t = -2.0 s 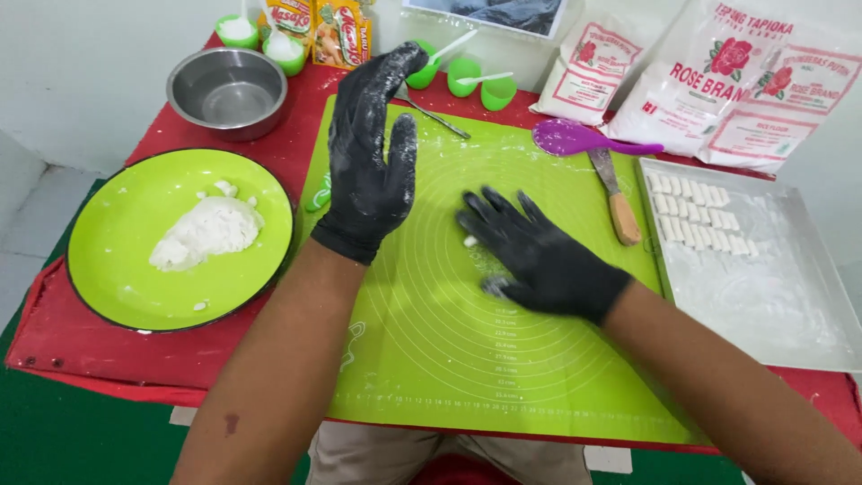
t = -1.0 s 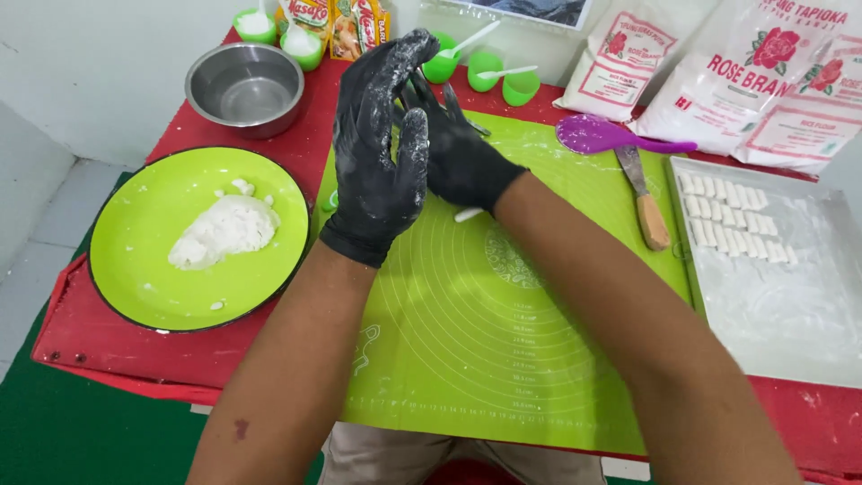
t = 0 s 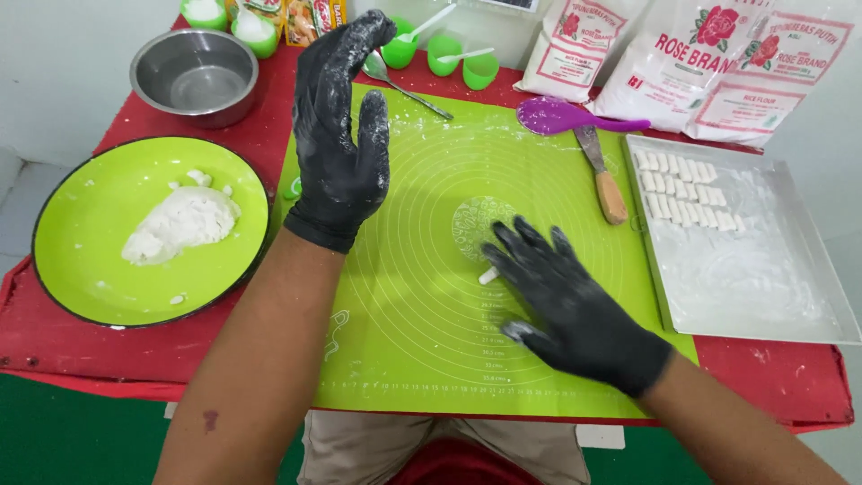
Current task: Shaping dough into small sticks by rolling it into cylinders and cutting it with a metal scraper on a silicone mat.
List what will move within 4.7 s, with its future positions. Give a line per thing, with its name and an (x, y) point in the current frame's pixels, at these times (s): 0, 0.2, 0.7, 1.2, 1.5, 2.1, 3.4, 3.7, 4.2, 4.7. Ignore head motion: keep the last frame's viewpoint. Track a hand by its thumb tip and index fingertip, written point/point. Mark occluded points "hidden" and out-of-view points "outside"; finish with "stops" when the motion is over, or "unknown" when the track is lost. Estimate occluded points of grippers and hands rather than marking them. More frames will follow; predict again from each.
white rolled dough stick: (493, 273) (473, 249) (434, 201) (489, 254) (488, 271) (428, 196) (423, 219) (419, 198) (415, 185) (412, 173)
left hand: (371, 93)/(373, 36) (359, 86)/(362, 36) (350, 87)/(351, 26) (359, 91)/(364, 35) (365, 91)/(367, 32) (355, 72)/(317, 21) (336, 78)/(337, 16) (337, 83)/(334, 19) (337, 85)/(338, 22) (333, 77)/(330, 14)
right hand: (500, 326)/(487, 253) (437, 263)/(414, 199) (377, 180)/(362, 125) (526, 360)/(493, 291) (500, 321)/(483, 250) (351, 130)/(331, 77) (365, 172)/(337, 146) (345, 136)/(324, 80) (391, 202)/(375, 133) (375, 101)/(346, 59)

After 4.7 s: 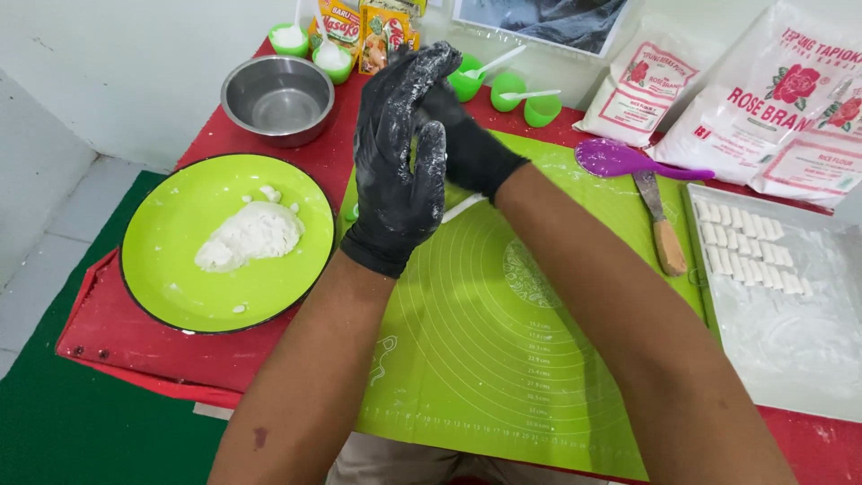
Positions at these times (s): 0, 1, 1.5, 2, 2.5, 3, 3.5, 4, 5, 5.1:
white rolled dough stick: (467, 203) (524, 269) (517, 302) (563, 341) (496, 273) (497, 268) (460, 228) (458, 225) (549, 312) (558, 324)
left hand: (430, 122)/(435, 64) (450, 132)/(460, 74) (451, 135)/(461, 81) (452, 135)/(455, 85) (436, 127)/(445, 76) (444, 132)/(457, 81) (428, 124)/(436, 70) (432, 124)/(438, 70) (446, 131)/(454, 78) (437, 131)/(437, 82)
right hand: (441, 132)/(419, 92) (577, 380)/(565, 316) (533, 369)/(512, 282) (571, 400)/(566, 321) (427, 217)/(408, 178) (486, 289)/(474, 216) (428, 232)/(390, 177) (446, 199)/(431, 157) (533, 390)/(521, 306) (559, 420)/(541, 333)

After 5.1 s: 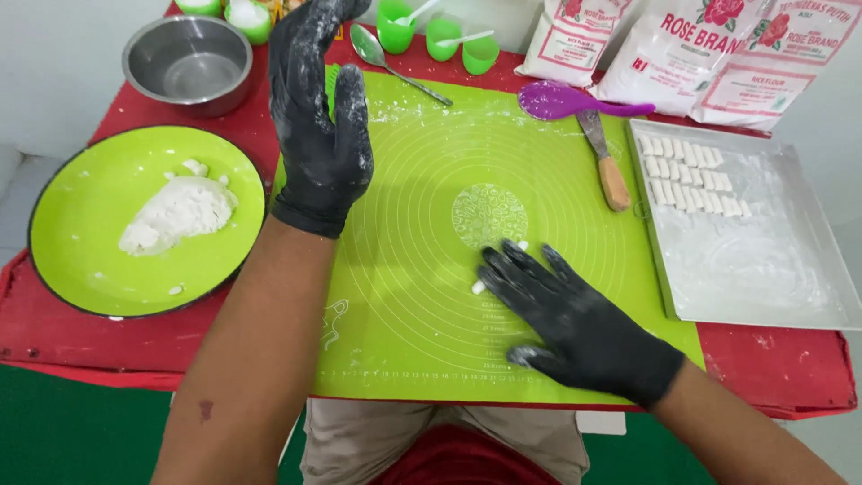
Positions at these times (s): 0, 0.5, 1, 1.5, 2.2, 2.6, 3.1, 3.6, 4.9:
white rolled dough stick: (500, 267) (502, 311) (454, 226) (441, 210) (421, 187) stops
metal scraper with wooden handle: (605, 159) (605, 159) (605, 159) (605, 159) (605, 159) (599, 144) (594, 132) (586, 164) (513, 113)
left hand: (343, 72)/(330, 14) (342, 70)/(333, 15) (335, 67)/(310, 17) (339, 66)/(333, 10) (334, 64)/outside (377, 72)/(362, 11) (400, 82)/(397, 23) (406, 88)/(408, 33) (387, 67)/(401, 55)
right hand: (507, 358)/(484, 277) (482, 339)/(469, 259) (402, 139)/(355, 64) (390, 233)/(376, 164) (428, 103)/(405, 48) (520, 149)/(510, 129) (591, 156)/(589, 120) (589, 173)/(582, 151) (477, 132)/(471, 141)

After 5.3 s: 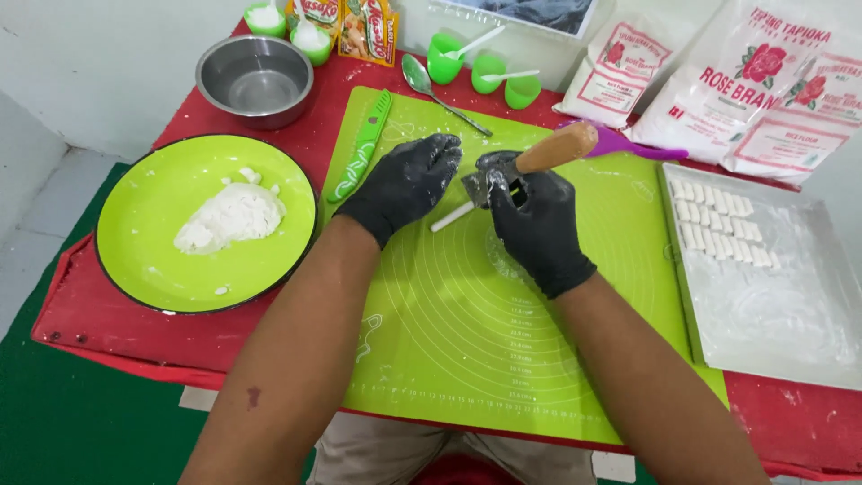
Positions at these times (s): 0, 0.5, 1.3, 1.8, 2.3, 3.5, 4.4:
metal scraper with wooden handle: (520, 164) (512, 171) (507, 174) (507, 174) (485, 167) (566, 145) (555, 145)
left hand: (447, 132)/(458, 119) (445, 135)/(455, 123) (447, 138)/(455, 123) (448, 141)/(456, 125) (449, 145)/(457, 128) (453, 150)/(459, 131) (454, 156)/(461, 136)
right hand: (491, 169)/(495, 177) (482, 180)/(485, 184) (478, 181)/(480, 184) (477, 180)/(477, 184) (468, 183)/(475, 190) (536, 157)/(538, 171) (519, 165)/(523, 167)

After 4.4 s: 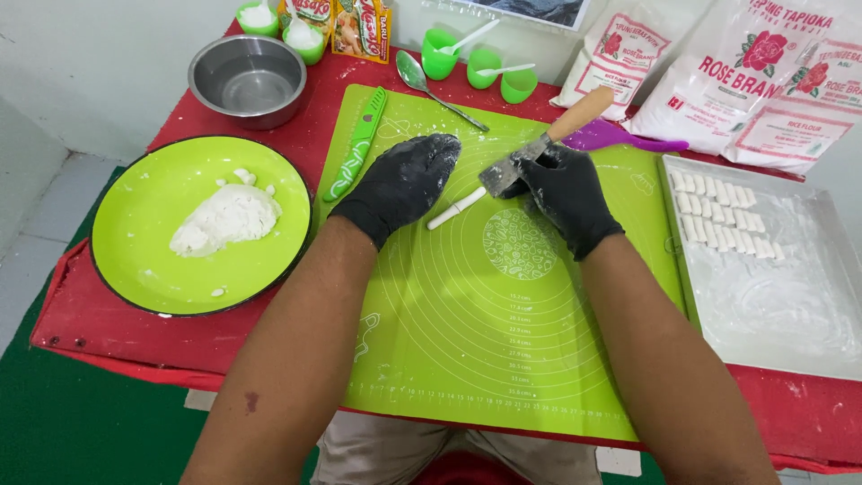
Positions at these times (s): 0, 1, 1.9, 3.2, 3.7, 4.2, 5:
metal scraper with wooden handle: (547, 139) (515, 148) (547, 141) (579, 129) (479, 184) (461, 189) (449, 190)
left hand: (448, 152)/(454, 132) (451, 157)/(457, 137) (452, 164)/(458, 144) (461, 166)/(459, 147) (452, 165)/(451, 144) (446, 173)/(453, 146) (436, 169)/(444, 129)
right hand: (513, 160)/(518, 162) (493, 162)/(505, 177) (517, 154)/(527, 165) (543, 152)/(553, 130) (473, 194)/(480, 197) (454, 196)/(465, 203) (440, 198)/(452, 204)

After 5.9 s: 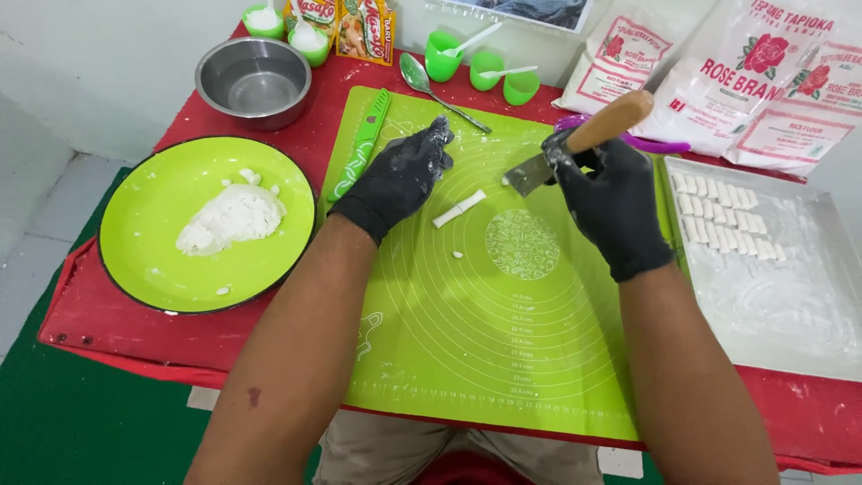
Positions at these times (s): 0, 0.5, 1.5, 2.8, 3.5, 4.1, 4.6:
metal scraper with wooden handle: (567, 147) (546, 134) (547, 161) (596, 133) (599, 135) (581, 138) (553, 148)
left hand: (438, 166)/(445, 127) (442, 167)/(448, 135) (503, 138)/(509, 125) (459, 248)/(471, 251) (180, 159)/(185, 138) (359, 172)/(356, 155) (465, 173)/(476, 160)
right hand: (558, 155)/(562, 137) (541, 145)/(539, 137) (532, 168)/(532, 170) (582, 140)/(582, 138) (579, 137)/(576, 149) (564, 138)/(566, 135) (537, 156)/(540, 155)

